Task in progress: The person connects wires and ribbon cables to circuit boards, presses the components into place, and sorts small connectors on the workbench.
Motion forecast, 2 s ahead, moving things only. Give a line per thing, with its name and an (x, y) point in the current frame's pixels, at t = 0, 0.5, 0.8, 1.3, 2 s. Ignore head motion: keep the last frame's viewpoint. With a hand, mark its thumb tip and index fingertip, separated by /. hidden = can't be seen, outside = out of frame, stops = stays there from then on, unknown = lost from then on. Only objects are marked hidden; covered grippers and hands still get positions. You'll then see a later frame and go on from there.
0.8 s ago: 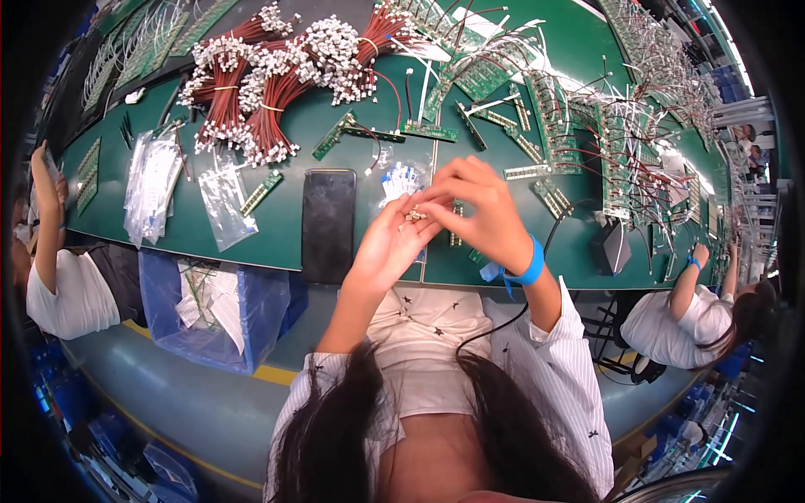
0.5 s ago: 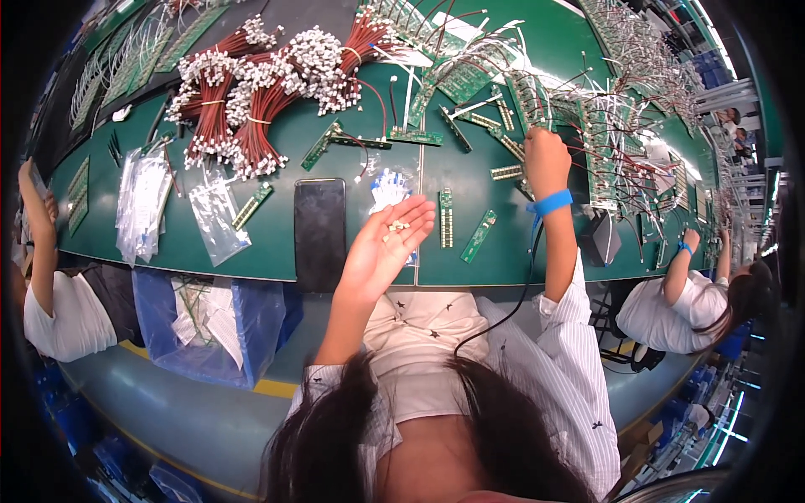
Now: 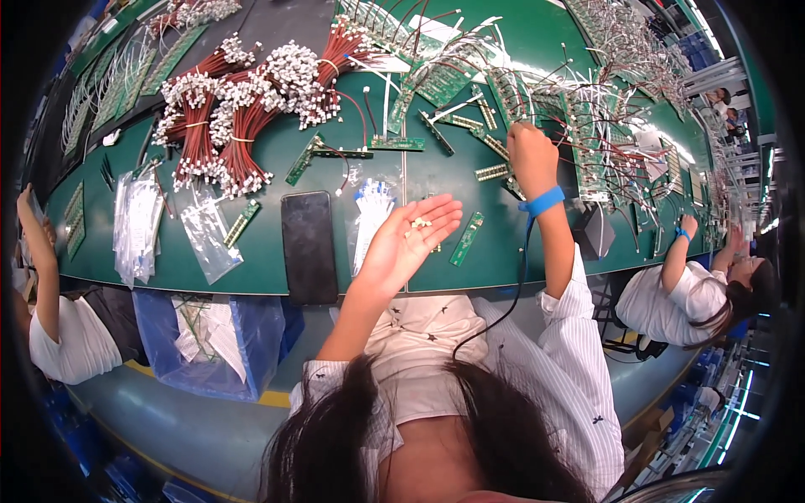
handful of small white connectors: (420, 224) (437, 223) (447, 216) (445, 213) (442, 213)
left hand: (418, 204)/(448, 199) (436, 204)/(465, 199) (442, 195)/(471, 193) stops
right hand: (518, 140)/(517, 141) (513, 147)/(516, 148) (483, 192)/(480, 186) (503, 144)/(506, 146) (479, 137)/(480, 134)

